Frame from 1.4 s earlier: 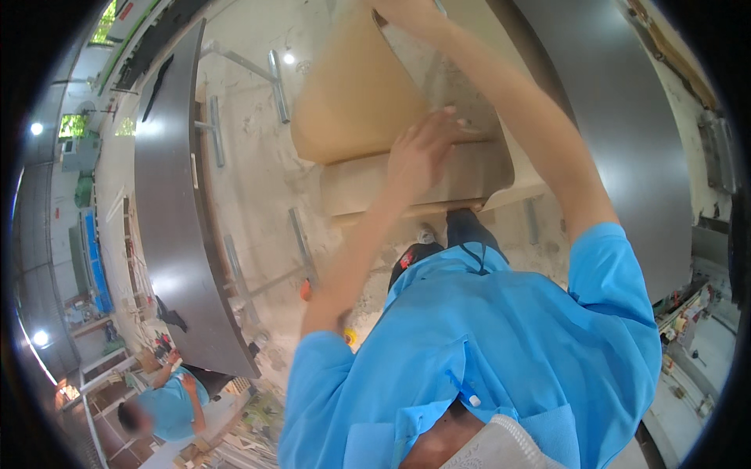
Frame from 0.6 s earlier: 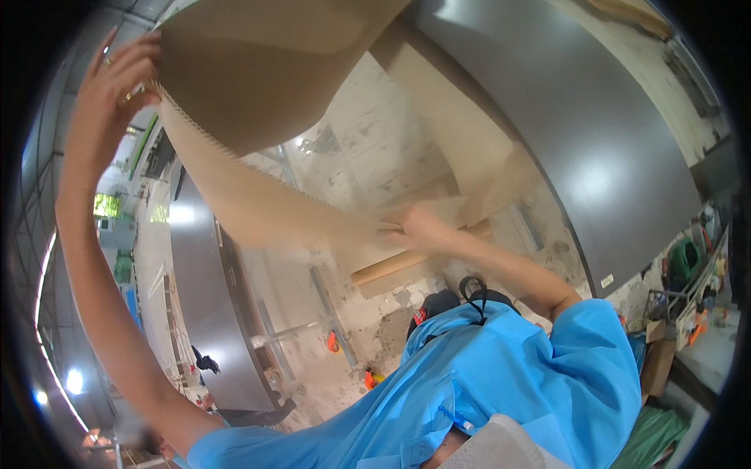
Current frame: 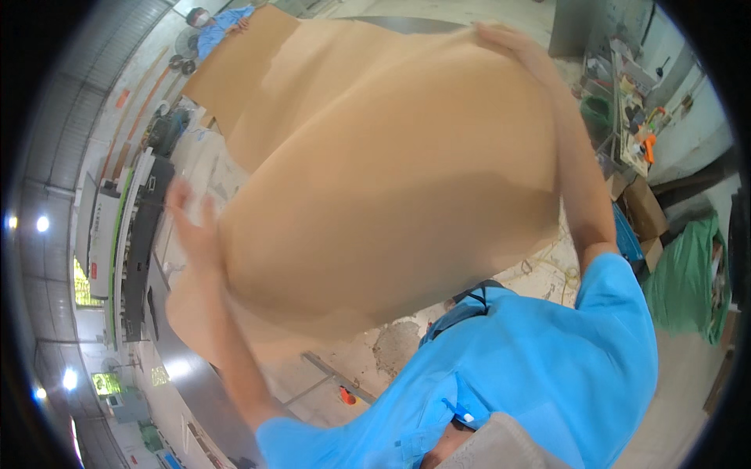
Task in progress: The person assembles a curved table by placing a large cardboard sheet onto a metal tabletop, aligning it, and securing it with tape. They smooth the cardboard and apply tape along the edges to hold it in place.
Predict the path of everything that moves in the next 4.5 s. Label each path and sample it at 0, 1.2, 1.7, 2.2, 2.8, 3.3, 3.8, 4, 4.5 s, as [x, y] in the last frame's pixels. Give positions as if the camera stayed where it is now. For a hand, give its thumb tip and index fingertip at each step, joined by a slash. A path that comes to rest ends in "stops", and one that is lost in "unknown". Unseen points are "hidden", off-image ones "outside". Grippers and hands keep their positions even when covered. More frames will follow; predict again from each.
large brown corrugated cardboard sheet: [375, 164] outside outside outside [416, 7] [367, 83] [400, 91] [423, 94] [417, 124]
brown cardboard sheet with torn edge: [325, 154] [325, 154] [325, 154] [325, 154] [325, 154] [369, 152] [416, 188] [424, 221] [522, 249]
left hand: [207, 202]/[182, 189] outside unknown
right hand: [477, 30]/[467, 36] [611, 33]/[605, 2] unknown

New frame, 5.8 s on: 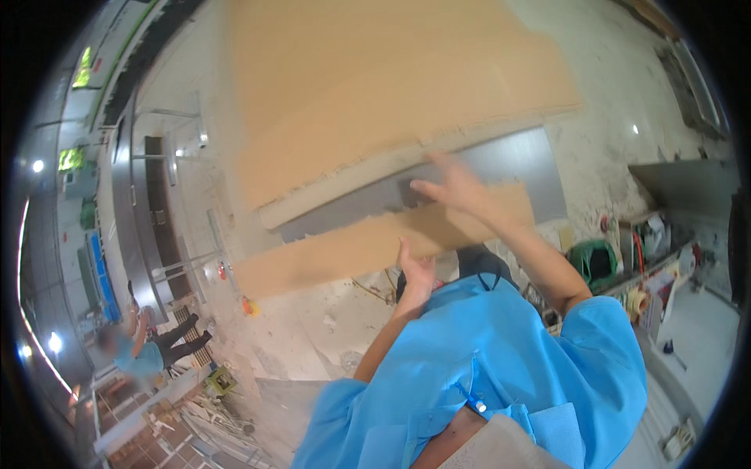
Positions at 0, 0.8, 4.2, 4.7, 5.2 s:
large brown corrugated cardboard sheet: [381, 82] [358, 27] hidden hidden hidden
brown cardboard sheet with torn edge: [375, 244] [370, 241] [396, 246] [414, 237] [411, 238]
long dark gray tabletop panel: [469, 170] [469, 170] [424, 62] [437, 70] [443, 93]
left hand: [401, 238]/[413, 231] [401, 238]/[407, 233] [402, 225]/[423, 208] [388, 229]/[414, 216] [378, 236]/[396, 233]
right hand: [419, 185]/[429, 161] [413, 110]/[411, 99] unknown

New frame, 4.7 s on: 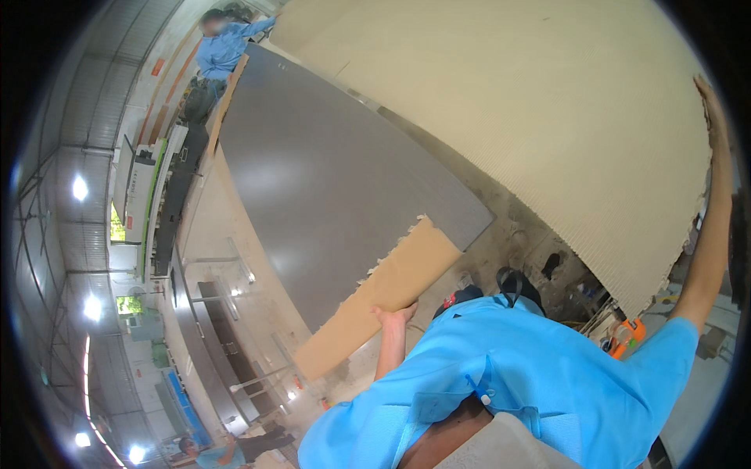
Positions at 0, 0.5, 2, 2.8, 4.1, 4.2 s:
large brown corrugated cardboard sheet: hidden hidden [531, 231] [530, 239] [517, 180] [518, 182]
long dark gray tabletop panel: [329, 182] [335, 195] [336, 199] [332, 208] [336, 193] [338, 194]
left hand: [371, 301]/[388, 284] [364, 309]/[379, 302] [372, 287]/[382, 281] [395, 294]/[390, 281] [368, 300]/[378, 291] [367, 302]/[376, 293]

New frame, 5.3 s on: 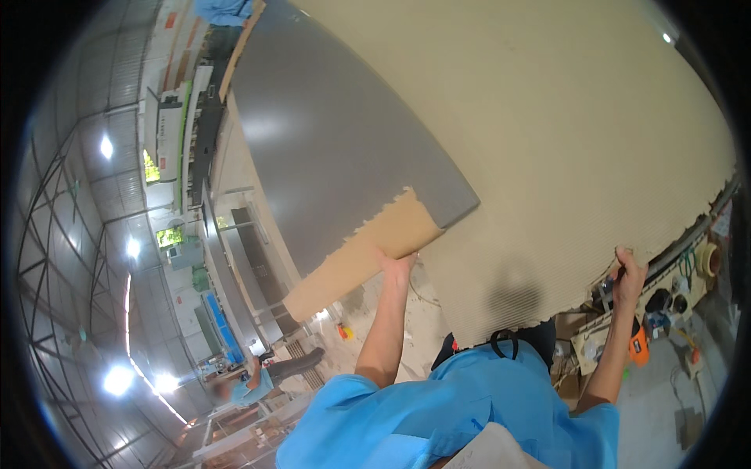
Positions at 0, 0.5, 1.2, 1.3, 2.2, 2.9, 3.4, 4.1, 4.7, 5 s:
large brown corrugated cardboard sheet: [552, 129] [552, 98] outside outside [383, 162] [385, 197] [409, 193] [375, 136] [427, 121] [427, 121]
brown cardboard sheet with torn edge: [361, 256] [360, 260] [359, 262] [356, 266] [221, 345] stops
long dark gray tabletop panel: [329, 135] [326, 127] [316, 149] [310, 150] [288, 241] stops
left hand: [373, 239]/[390, 225] [372, 246]/[387, 232] [358, 258]/[375, 240] [350, 271]/[361, 247] [233, 358]/[237, 332] [366, 297]/[369, 290] [363, 308]/[367, 307] [359, 346]/[365, 346] [326, 344]/[330, 347] [308, 347]/[312, 348]
right hand: [622, 248]/[623, 248] [618, 251]/[620, 251] [538, 285]/[550, 281] [530, 289]/[541, 283] [477, 320]/[476, 319] [464, 323]/[470, 304] [478, 158]/[490, 134] [342, 258]/[337, 236] [338, 243]/[338, 226] [335, 230]/[340, 218]

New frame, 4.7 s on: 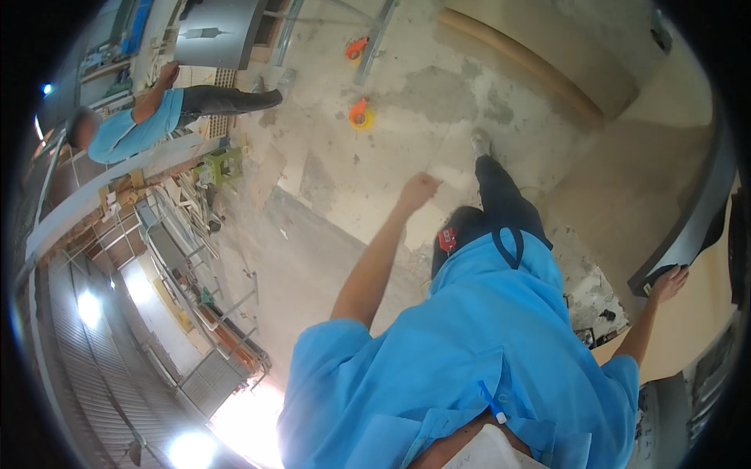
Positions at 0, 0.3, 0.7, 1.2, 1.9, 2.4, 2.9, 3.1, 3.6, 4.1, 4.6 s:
orange tape dispenser with yellow tape: [357, 48] [357, 48] [357, 48] [350, 62] [378, 71] outside hidden hidden hidden hidden hidden
left hand: [438, 182]/[433, 186] [367, 133]/[366, 138] [349, 70]/[340, 65] [348, 66]/[345, 66] [372, 77]/[376, 84] outside unknown
right hand: [677, 262]/[689, 263] [680, 238]/[689, 252] [467, 171]/[474, 168] [388, 156]/[396, 157] [389, 89]/[394, 94] outside unknown

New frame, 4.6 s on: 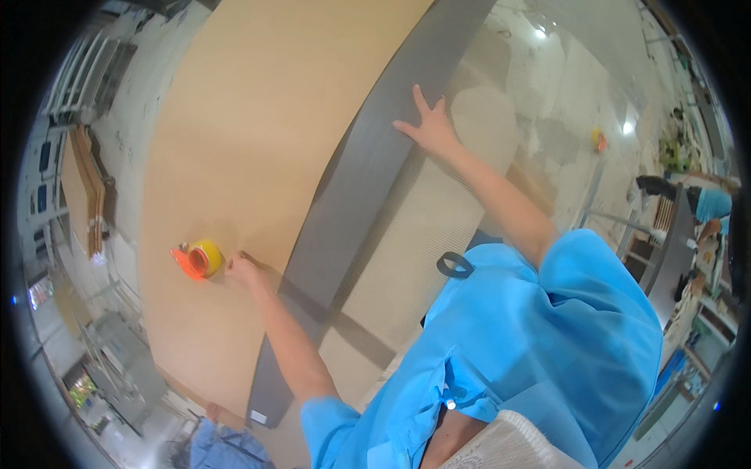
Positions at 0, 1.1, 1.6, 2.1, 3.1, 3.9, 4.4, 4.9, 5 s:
large brown corrugated cardboard sheet: [258, 135] [258, 135] [258, 135] [258, 135] [278, 103] [283, 134] [252, 73] [277, 115] [273, 112]
brown cardboard sheet with torn edge: [417, 240] [452, 190] [458, 182] [425, 111] [378, 157] [378, 202] [392, 167] [372, 208] [363, 209]
left hand: [229, 251]/[230, 256] [416, 298]/[415, 291] [424, 300]/[427, 299] [298, 265]/[308, 261] [348, 132]/[318, 147] [379, 135]/[354, 139] [364, 148]/[343, 151] [377, 145]/[362, 148] [364, 158]/[349, 157]
right hand: [395, 124]/[419, 88] [521, 54]/[517, 65] [556, 23]/[552, 27] outside [395, 38]/[385, 29] [408, 49]/[388, 45] outside [410, 38]/[391, 38] [410, 39]/[392, 40]

